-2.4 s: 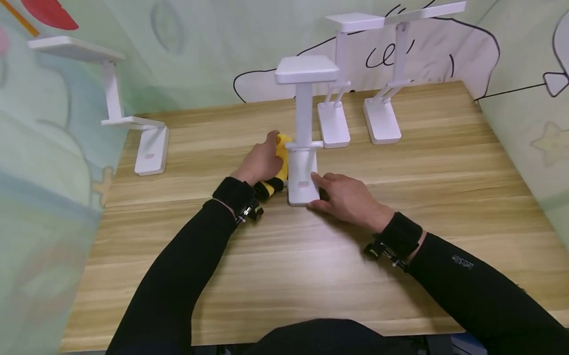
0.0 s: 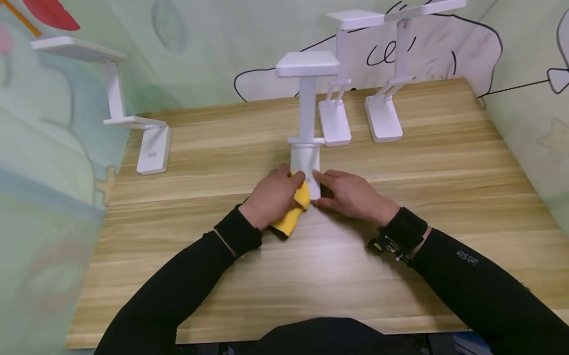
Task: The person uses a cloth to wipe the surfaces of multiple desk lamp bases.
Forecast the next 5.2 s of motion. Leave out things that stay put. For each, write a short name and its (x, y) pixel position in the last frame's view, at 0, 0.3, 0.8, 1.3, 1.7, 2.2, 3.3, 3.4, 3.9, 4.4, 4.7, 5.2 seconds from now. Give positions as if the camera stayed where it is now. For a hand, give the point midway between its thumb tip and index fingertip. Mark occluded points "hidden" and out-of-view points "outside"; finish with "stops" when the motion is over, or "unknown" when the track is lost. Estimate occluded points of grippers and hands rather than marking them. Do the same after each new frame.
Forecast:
yellow and black cloth: (293, 209) (288, 206) (283, 194) (288, 192) (308, 178) (300, 175) (292, 172) (286, 173) (286, 203) (281, 213) (261, 192) (266, 191)
left hand: (308, 194) (300, 192) (288, 170) (301, 184) (315, 177) (308, 175) (299, 170) (294, 170) (297, 198) (287, 209) (270, 191) (277, 197)

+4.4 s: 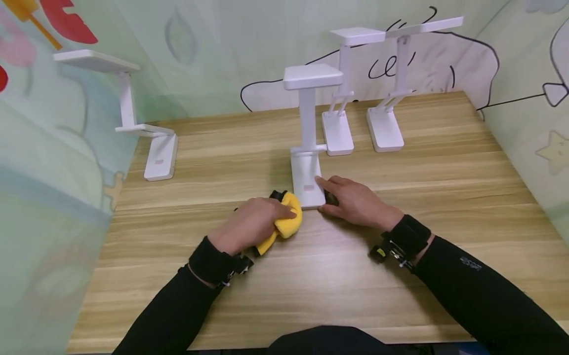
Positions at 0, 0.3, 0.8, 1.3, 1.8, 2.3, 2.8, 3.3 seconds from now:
yellow and black cloth: (284, 219) (266, 198) stops
white folding desk lamp: (309, 140) (309, 140) (306, 136) (302, 121) (296, 108) (293, 101) stops
left hand: (291, 215) (274, 197) (281, 203) (279, 202) (277, 200) (277, 198) stops
right hand: (324, 193) (323, 197) (321, 193) (318, 178) (312, 166) (311, 159) (310, 155) (318, 158)

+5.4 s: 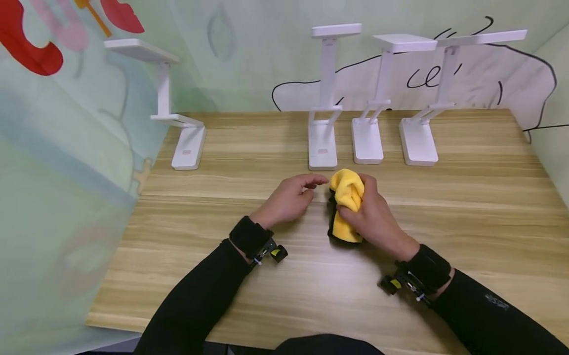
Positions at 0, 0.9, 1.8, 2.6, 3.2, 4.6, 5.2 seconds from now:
yellow and black cloth: (346, 204) (351, 204) (347, 206) (347, 204) (348, 203) (352, 202) (358, 199)
white folding desk lamp: (164, 108) (164, 108) (163, 108) (175, 115) (203, 120) (256, 136) (260, 143)
left hand: (325, 185) (227, 150) (201, 149) (216, 156) (241, 162) (284, 183) (285, 192)
right hand: (352, 193) (355, 198) (351, 199) (352, 198) (352, 198) (357, 198) (364, 194)

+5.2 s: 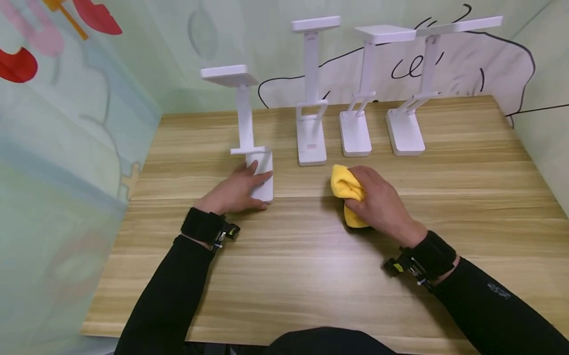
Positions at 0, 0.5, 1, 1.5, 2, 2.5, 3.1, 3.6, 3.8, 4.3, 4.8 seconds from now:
yellow and black cloth: (349, 192) (350, 192) (355, 189) (353, 192) (330, 201) (323, 197) (313, 193) (332, 210) (344, 223) (322, 218) (325, 217)
white folding desk lamp: (247, 141) (265, 157) (292, 165) (313, 168) (319, 167) stops
left hand: (276, 189) (282, 204) (302, 212) (317, 215) (313, 214) stops
right hand: (354, 187) (355, 186) (364, 188) (356, 196) (339, 197) (334, 195) (323, 195) (331, 213) (340, 219) (330, 224) unknown

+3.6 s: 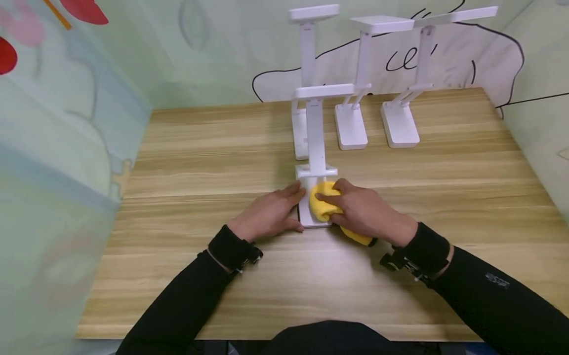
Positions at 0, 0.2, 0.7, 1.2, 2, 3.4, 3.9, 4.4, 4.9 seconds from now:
yellow and black cloth: (330, 204) (343, 217) (321, 212) (324, 211) (328, 210) (342, 204) (348, 188) (350, 217) (317, 226)
white folding desk lamp: (317, 161) (317, 161) (317, 161) (317, 161) (317, 161) (317, 161) (321, 156) (325, 151) (325, 151)
right hand: (329, 207) (339, 212) (328, 218) unknown

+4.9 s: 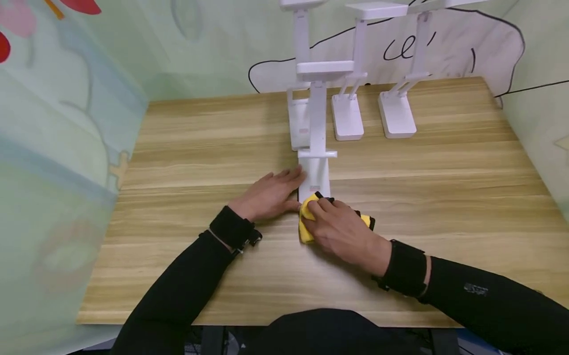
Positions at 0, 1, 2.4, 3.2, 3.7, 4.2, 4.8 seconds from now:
yellow and black cloth: (311, 218) (317, 203) (326, 180) (338, 154) (339, 183) (341, 208) (346, 201)
right hand: (316, 220) (324, 207) (330, 178) (347, 167) (349, 196) (355, 218) (342, 194)

